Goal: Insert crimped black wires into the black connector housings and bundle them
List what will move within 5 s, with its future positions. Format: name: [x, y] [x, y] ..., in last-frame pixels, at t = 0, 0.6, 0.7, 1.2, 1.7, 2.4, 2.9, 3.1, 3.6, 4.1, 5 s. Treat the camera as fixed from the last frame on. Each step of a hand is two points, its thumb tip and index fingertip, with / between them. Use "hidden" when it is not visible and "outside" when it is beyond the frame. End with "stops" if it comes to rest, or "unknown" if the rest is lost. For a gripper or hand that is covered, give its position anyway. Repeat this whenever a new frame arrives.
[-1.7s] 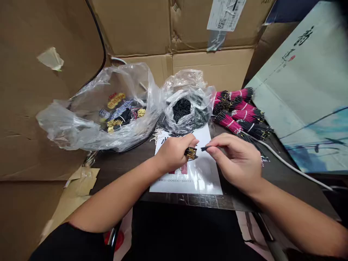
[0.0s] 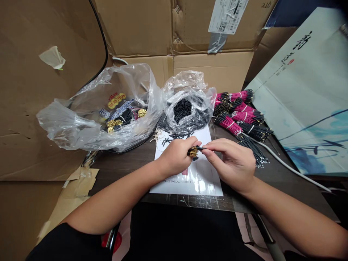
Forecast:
bundle of black wires with gold terminals: [192, 152] [193, 153] [193, 153] [192, 152] [195, 154] [194, 154] [193, 155] [193, 155] [191, 153] [193, 165] [181, 163]
left hand: [196, 150]/[197, 152] [193, 152]/[197, 152] [192, 151]/[195, 151] [194, 143]/[187, 144] [192, 152]/[196, 150] [209, 161]/[200, 170] [211, 166]/[198, 175] [211, 166]/[197, 177] [206, 160]/[191, 170] [199, 156]/[194, 158] [192, 150]/[189, 155]
right hand: [206, 154]/[204, 150] [207, 154]/[203, 150] [206, 154]/[202, 151] [205, 154]/[201, 150] [204, 156]/[202, 151] [206, 155]/[203, 148] [207, 160]/[202, 148] [208, 159]/[202, 148] [201, 162]/[200, 149] [205, 155]/[199, 144] [191, 135]/[191, 137]

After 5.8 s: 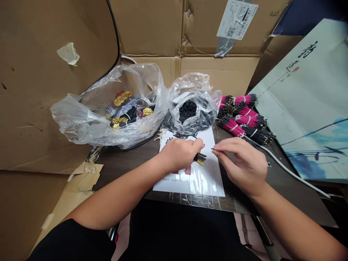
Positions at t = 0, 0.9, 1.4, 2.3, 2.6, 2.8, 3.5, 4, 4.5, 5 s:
bundle of black wires with gold terminals: [199, 158] [199, 155] [202, 160] [197, 159] [182, 138] [180, 136] [183, 137] [186, 139] [195, 155] [195, 154]
left hand: [203, 148]/[195, 149] [199, 145]/[192, 147] [203, 150]/[195, 150] [206, 153]/[202, 155] [188, 134]/[190, 139] [187, 131]/[188, 138] [187, 133]/[189, 139] [185, 140]/[192, 139] [201, 151]/[197, 153] [200, 151]/[199, 153]
right hand: [217, 154]/[216, 150] [214, 160]/[209, 150] [207, 162]/[209, 150] [211, 152]/[209, 150] [204, 140]/[202, 140] [199, 141]/[197, 141] [199, 143]/[199, 144] [202, 141]/[200, 142] [209, 150]/[207, 151] [207, 150]/[207, 146]

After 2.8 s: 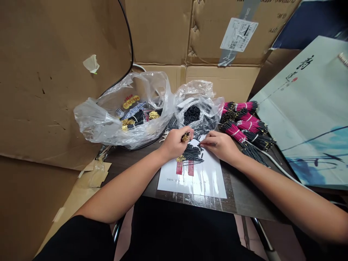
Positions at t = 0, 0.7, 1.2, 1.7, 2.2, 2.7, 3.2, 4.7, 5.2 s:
bundle of black wires with gold terminals: [185, 138] [187, 139] [190, 142] [198, 157] [198, 156] [192, 141] [189, 138] [201, 156] [203, 158]
second bunch of small black connector housings: hidden [199, 145] hidden hidden hidden hidden hidden [217, 156] [213, 156]
left hand: [191, 133]/[192, 140] [191, 136]/[193, 141] [188, 142]/[195, 141] [204, 153]/[201, 155] [203, 153]/[202, 155] [204, 137]/[203, 148] [205, 137]/[200, 148] [205, 156]/[206, 157] [205, 158]/[208, 160]
right hand: [202, 144]/[200, 144] [202, 146]/[202, 147] [205, 144]/[203, 145] [212, 152]/[210, 153] [210, 152]/[210, 148] [205, 159]/[215, 135] [197, 163]/[204, 142] [221, 161]/[222, 157] [217, 162]/[217, 159]

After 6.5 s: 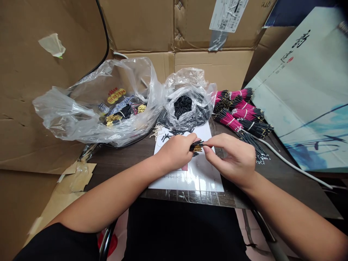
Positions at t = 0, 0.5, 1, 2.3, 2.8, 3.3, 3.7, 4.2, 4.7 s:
left hand: [191, 147]/[196, 146] [190, 148]/[195, 148] [194, 151]/[199, 154] [214, 152]/[204, 165] [214, 156]/[206, 169] [203, 152]/[204, 156] [199, 150]/[200, 153] [201, 150]/[200, 154] [202, 153]/[202, 157]
right hand: [206, 151]/[204, 146] [208, 149]/[203, 142] [208, 150]/[201, 144] [223, 185]/[221, 159] [242, 187]/[232, 184] [215, 155]/[208, 152] [205, 151]/[208, 146] [214, 153]/[211, 148] [212, 151]/[208, 148]

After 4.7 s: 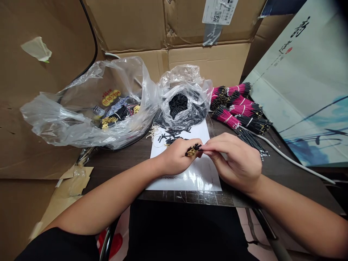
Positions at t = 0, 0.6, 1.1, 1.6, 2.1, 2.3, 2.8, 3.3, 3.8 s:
left hand: [198, 153]/[198, 157] [196, 157]/[197, 158] [201, 160]/[199, 165] [212, 164]/[200, 176] [210, 160]/[198, 169] [203, 156]/[193, 164] [186, 152]/[190, 143] [190, 151]/[189, 142] [191, 144]/[186, 144]
right hand: [207, 152]/[201, 148] [203, 160]/[202, 154] [209, 154]/[201, 148] [206, 155]/[204, 150] [204, 159]/[199, 146] [203, 161]/[197, 148] [202, 160]/[193, 145] [196, 161]/[189, 153] [197, 161]/[193, 150]

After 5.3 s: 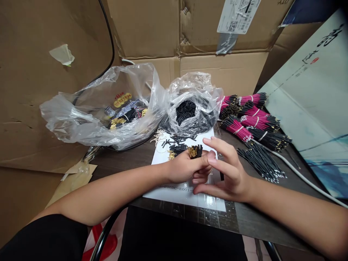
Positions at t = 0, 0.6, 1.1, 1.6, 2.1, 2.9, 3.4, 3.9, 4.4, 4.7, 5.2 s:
bundle of black wires with gold terminals: [195, 154] [196, 157] [167, 125] [167, 125] [165, 123] [188, 151] [191, 160] [192, 162] [192, 158] [191, 157] [195, 156]
left hand: [221, 160]/[203, 170] [222, 162]/[203, 179] [178, 112]/[178, 131] [181, 114]/[178, 134] [177, 113]/[175, 133] [202, 149]/[196, 160] [203, 156]/[196, 163] [207, 157]/[200, 166] [204, 151]/[198, 160] [206, 151]/[197, 160] [215, 161]/[199, 174]
right hand: [199, 190]/[209, 161] [216, 197]/[211, 149] [203, 152]/[199, 146] [200, 144]/[200, 144] [194, 139]/[195, 141] [208, 155]/[202, 158] [208, 160]/[209, 155] [208, 160]/[208, 158] [209, 155]/[207, 149] [208, 153]/[207, 148] [218, 153]/[216, 152]

